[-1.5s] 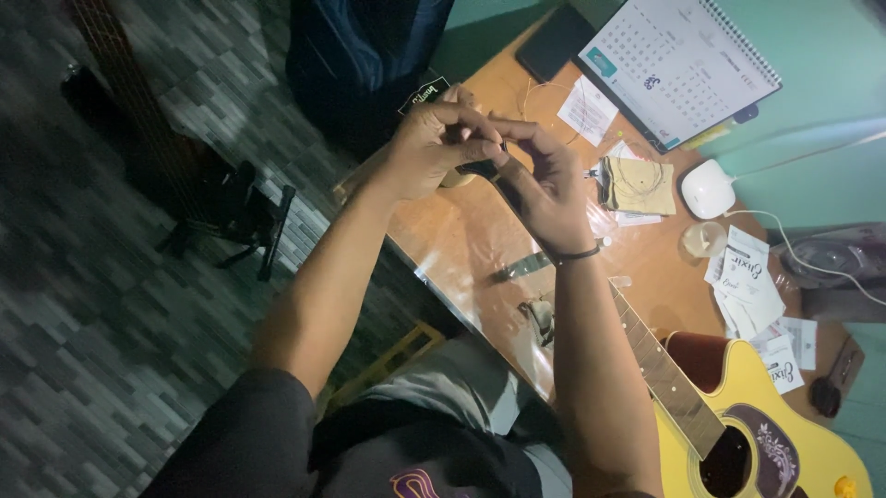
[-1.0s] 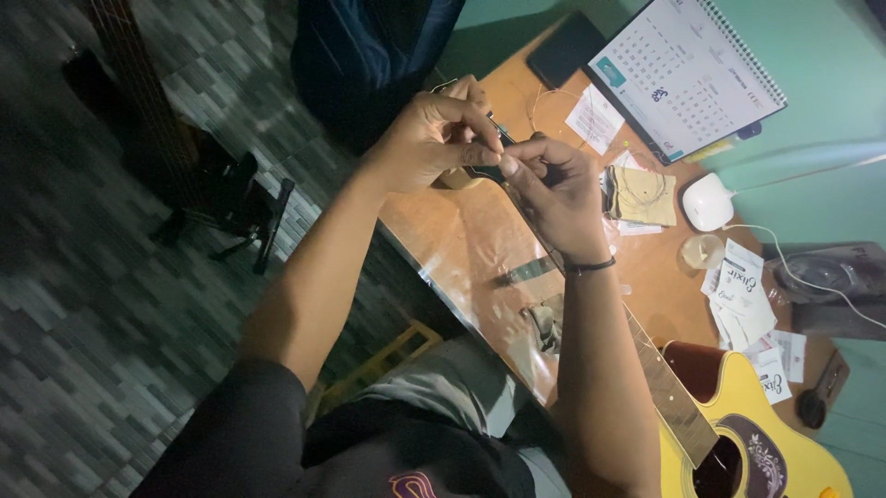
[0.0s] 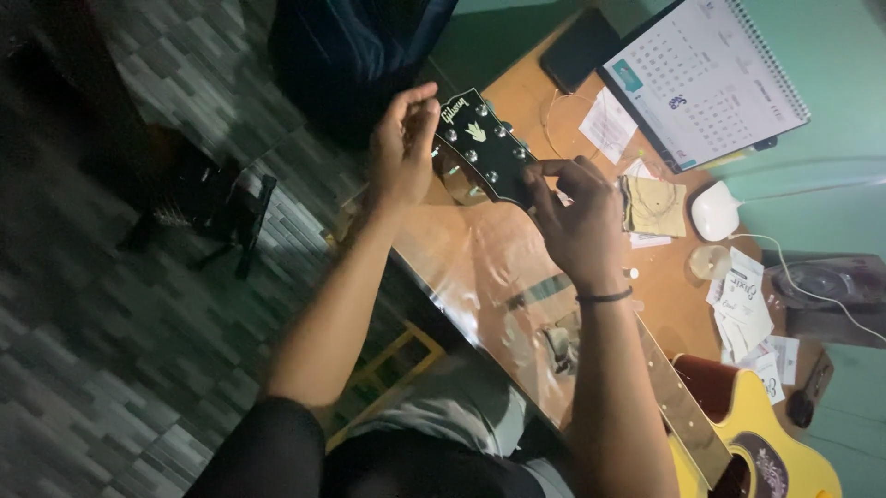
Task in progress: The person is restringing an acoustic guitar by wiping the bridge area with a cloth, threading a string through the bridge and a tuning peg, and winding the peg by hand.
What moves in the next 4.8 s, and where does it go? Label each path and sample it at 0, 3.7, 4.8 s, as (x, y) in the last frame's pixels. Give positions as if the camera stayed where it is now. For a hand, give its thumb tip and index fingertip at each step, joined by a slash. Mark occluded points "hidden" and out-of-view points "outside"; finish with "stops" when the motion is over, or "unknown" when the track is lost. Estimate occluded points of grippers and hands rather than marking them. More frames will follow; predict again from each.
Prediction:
yellow acoustic guitar: (692, 436) (750, 437) (662, 371)
thin guitar string: (529, 169) (785, 278) (662, 201)
left hand: (432, 105)/(436, 86) (614, 213)/(570, 134) (539, 180)/(519, 129)
right hand: (531, 174)/(528, 175) (787, 282)/(748, 295) (654, 195)/(673, 194)

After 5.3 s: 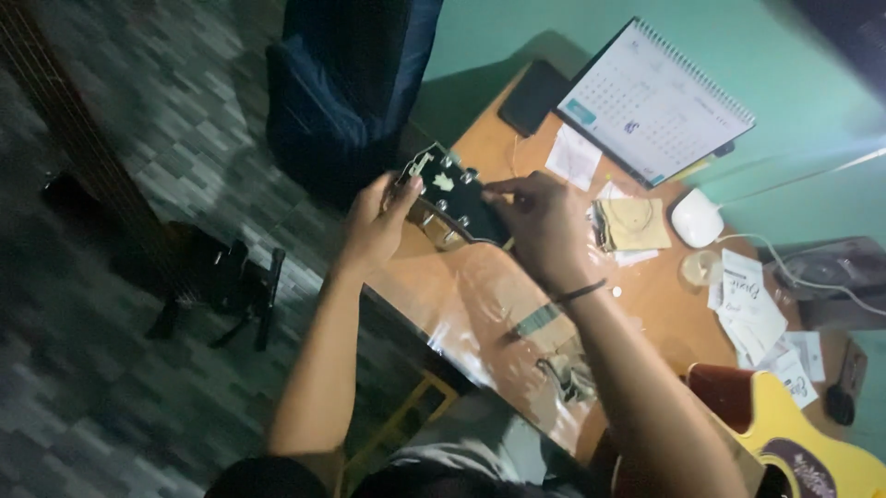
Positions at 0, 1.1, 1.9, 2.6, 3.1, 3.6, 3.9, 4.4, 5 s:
yellow acoustic guitar: (741, 429) (711, 441) (720, 440) (711, 443) stops
thin guitar string: (486, 192) (476, 191) (472, 190) (474, 192) (474, 196) (474, 191) (480, 196) (491, 206) (489, 214)
left hand: (421, 174)/(419, 177) (419, 170)/(392, 172) (431, 190)/(418, 175) (411, 174)/(384, 155) (474, 189)/(463, 182) (473, 188)/(471, 185) (473, 175)/(469, 176) (468, 167)/(469, 173) (480, 169)/(493, 165)
right hand: (493, 200)/(486, 188) (482, 193)/(479, 188) (475, 193)/(475, 187) (472, 199)/(475, 194) (479, 198)/(479, 191) (470, 200)/(487, 202) (488, 208)/(481, 205) (508, 225)/(496, 217) (485, 229)/(488, 219)

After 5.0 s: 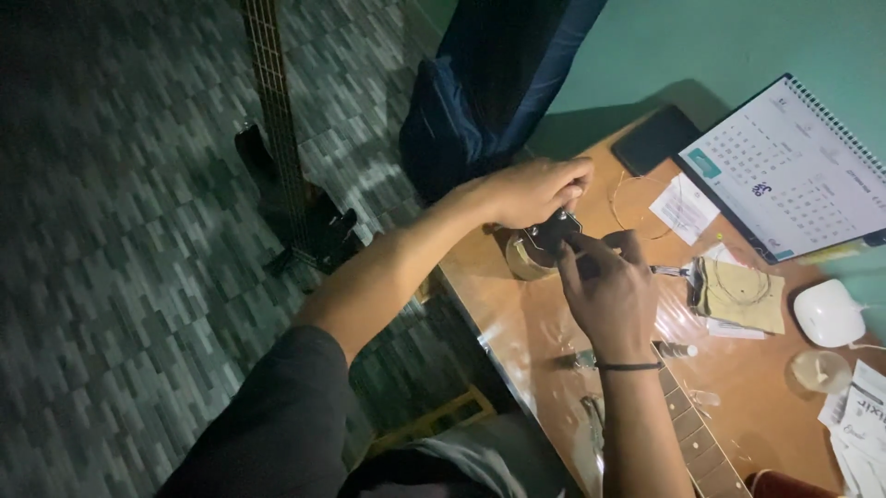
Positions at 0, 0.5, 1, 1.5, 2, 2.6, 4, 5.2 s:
thin guitar string: (572, 232) (581, 240) (587, 246) (586, 227) (559, 199) (553, 198) (566, 206) (635, 333)
left hand: (575, 188)/(589, 188) (577, 178)/(576, 181) (584, 173)/(578, 181) (573, 171)/(572, 180) (566, 183)/(562, 185) (545, 202)/(546, 193) (563, 207)/(561, 217) (573, 209)/(568, 225)
right hand: (564, 245)/(570, 237) (568, 269)/(593, 251) (582, 280)/(590, 257) (588, 230)/(586, 235) (561, 205)/(562, 209) (556, 205)/(558, 206) (576, 204)/(575, 203) (631, 346)/(641, 331)

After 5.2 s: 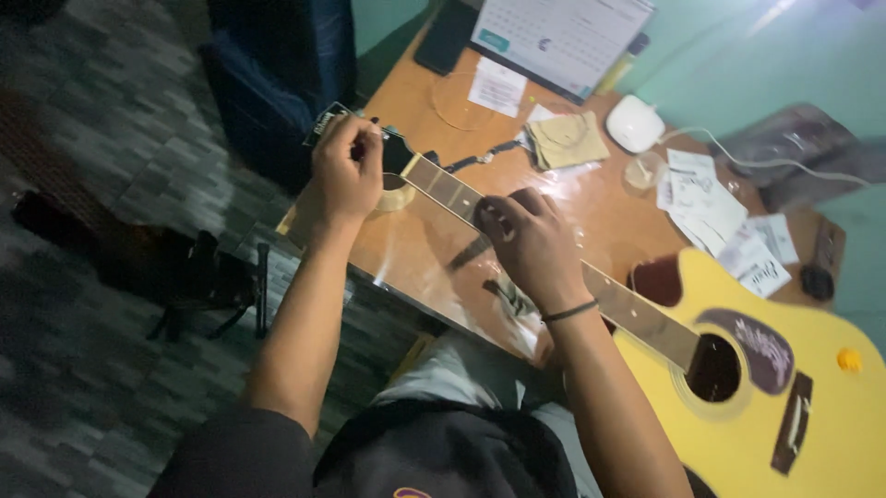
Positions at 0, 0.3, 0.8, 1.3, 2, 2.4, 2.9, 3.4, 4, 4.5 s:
thin guitar string: (478, 205) (574, 263) (633, 296) (607, 286) (520, 228) (430, 167) (424, 158) (417, 161) (423, 156) (423, 150)
left hand: (372, 121)/(379, 138) (391, 134)/(394, 141) (448, 158)/(399, 150) (433, 162)/(400, 149) (375, 130)/(384, 136) (368, 145)/(384, 148) (372, 146)/(382, 153) (369, 145)/(379, 153) (370, 146)/(382, 149) (375, 149)/(382, 151)
right hand: (483, 218)/(484, 201) (574, 271)/(581, 258) (636, 303)/(644, 305) (626, 309)/(626, 306) (519, 238)/(532, 235) (441, 134)/(444, 134) (396, 121)/(404, 135) (396, 143)/(403, 137) (394, 124)/(402, 137) (389, 126)/(388, 126)

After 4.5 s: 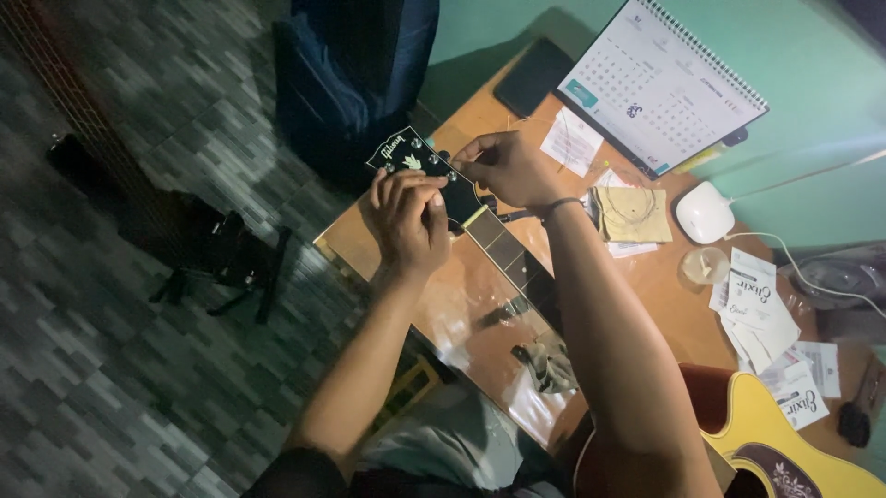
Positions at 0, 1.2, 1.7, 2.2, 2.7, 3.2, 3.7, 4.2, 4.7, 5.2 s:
thin guitar string: (489, 212) (487, 217) (488, 217) (487, 215) (487, 215) (487, 216) (487, 215) (486, 217) (488, 214) (467, 205)
right hand: (455, 172)/(453, 170) (447, 166)/(454, 166) (453, 169)/(463, 181) (466, 180)/(457, 171) (463, 178)/(460, 181) (461, 171)/(465, 185) (466, 178)/(454, 173) (467, 179)/(453, 166) (467, 170)/(462, 168) (460, 192)/(464, 194)

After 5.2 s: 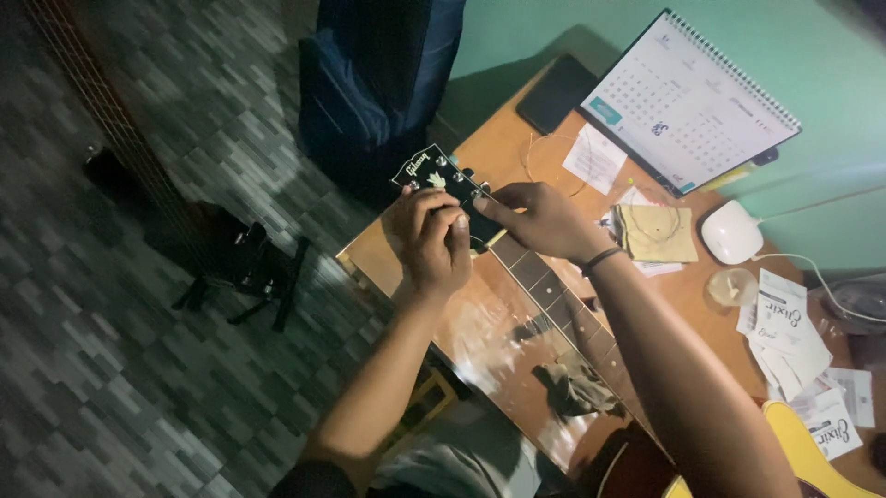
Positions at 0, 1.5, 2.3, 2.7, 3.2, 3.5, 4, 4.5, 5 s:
yellow acoustic guitar: (678, 457) (725, 482) (727, 464) (724, 468) (729, 475) (728, 477) stops
roll of beige tape: hidden (479, 253) (476, 265) (483, 297) (488, 299) (487, 295) (484, 266) (469, 260) (463, 262)
left hand: (463, 218)/(463, 221) (463, 210)/(464, 217) (463, 209)/(467, 215) (467, 216)/(468, 222) (476, 224)/(462, 220) (467, 213)/(455, 218) (458, 198)/(446, 213) (460, 194)/(448, 208) (459, 198)/(447, 217)
right hand: (484, 205)/(487, 206) (491, 274)/(488, 237) (473, 269)/(481, 255) (473, 292)/(481, 271) (474, 326)/(487, 272) (475, 319)/(484, 282) (495, 342)/(500, 293) (480, 282)/(488, 267) (476, 276)/(485, 268)

